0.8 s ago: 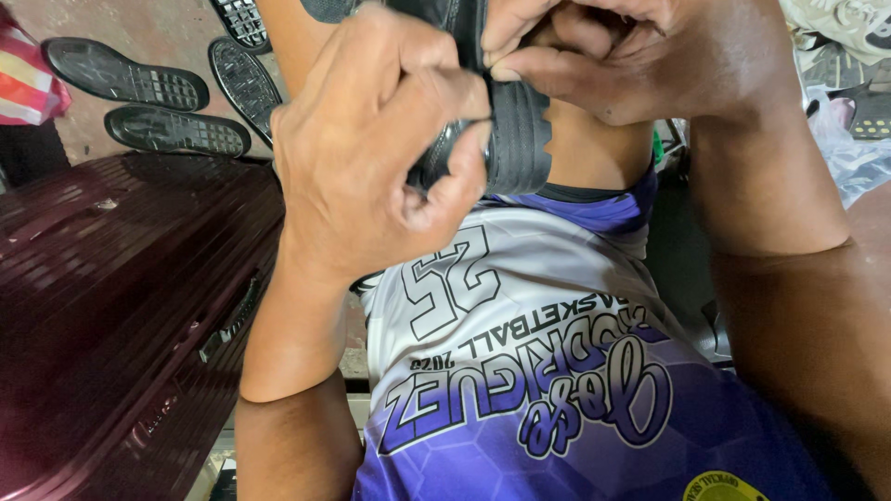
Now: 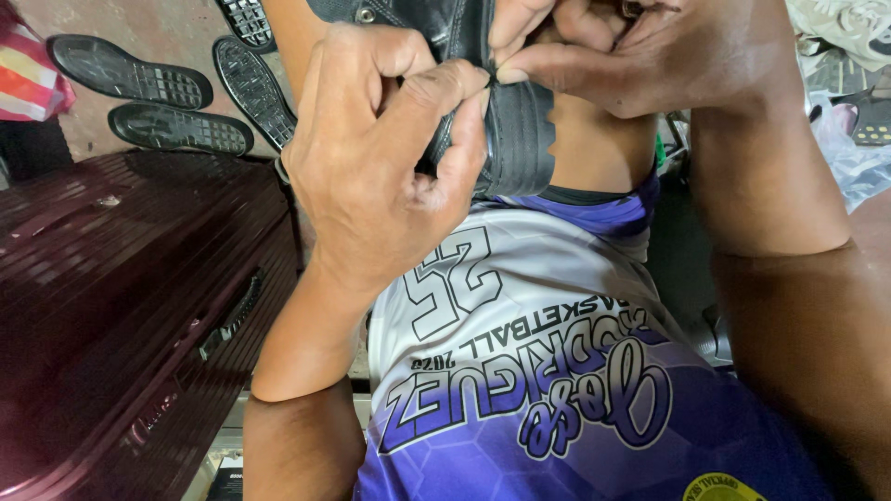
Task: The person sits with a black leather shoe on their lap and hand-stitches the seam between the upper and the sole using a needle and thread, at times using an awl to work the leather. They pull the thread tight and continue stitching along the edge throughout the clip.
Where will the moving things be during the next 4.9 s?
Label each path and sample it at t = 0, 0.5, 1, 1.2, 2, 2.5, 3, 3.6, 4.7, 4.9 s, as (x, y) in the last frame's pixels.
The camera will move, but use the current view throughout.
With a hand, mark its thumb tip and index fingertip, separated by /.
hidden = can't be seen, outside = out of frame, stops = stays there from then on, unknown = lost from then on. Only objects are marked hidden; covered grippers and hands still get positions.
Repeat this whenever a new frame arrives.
left hand: (459, 112)/(461, 86) (459, 104)/(461, 79) (468, 93)/(457, 74) (466, 93)/(459, 75) (484, 99)/(464, 86) (471, 97)/(459, 83) (467, 96)/(455, 81) (473, 88)/(457, 72) (459, 94)/(451, 80) (464, 102)/(452, 77)
right hand: (518, 69)/(592, 64) (508, 70)/(512, 48) (517, 72)/(527, 55) (519, 75)/(554, 61) (518, 70)/(567, 61) (530, 80)/(609, 68) (538, 87)/(571, 74) (517, 63)/(530, 42) (521, 92)/(526, 56) (513, 88)/(514, 46)

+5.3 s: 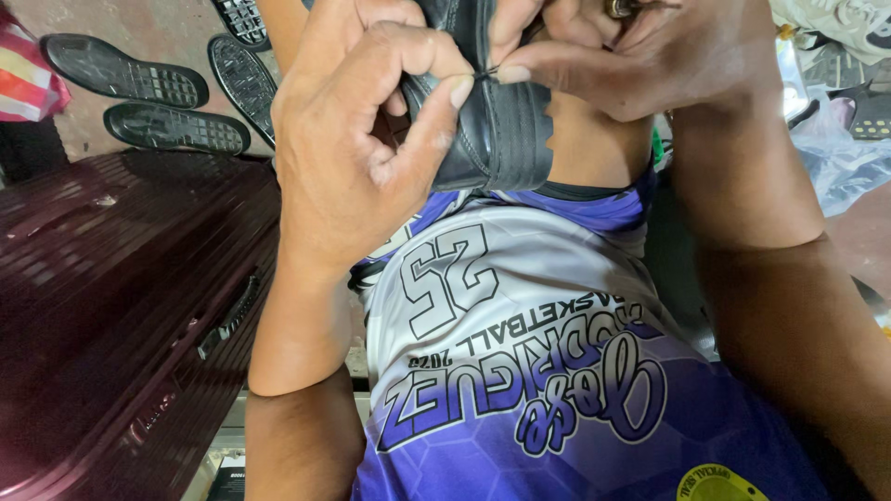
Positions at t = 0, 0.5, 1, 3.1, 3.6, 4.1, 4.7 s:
black leather shoe: (477, 92) (474, 94) (482, 103) (467, 98) (470, 103) (471, 101) (462, 100)
black thread: (484, 74) (481, 52) (517, 34) (562, 27) (557, 37) (545, 58) (526, 23)
stitching awl: (621, 7) (625, 3) hidden hidden hidden (681, 19) (634, 38)
left hand: (452, 89)/(440, 81) (424, 79)/(422, 69) (492, 59)/(475, 41) (463, 86)/(449, 78) (458, 89)/(444, 87) (455, 92)/(451, 83) (397, 52)/(405, 6)
right hand: (503, 71)/(513, 43) (504, 69)/(504, 37) (570, 53)/(580, 29) unknown

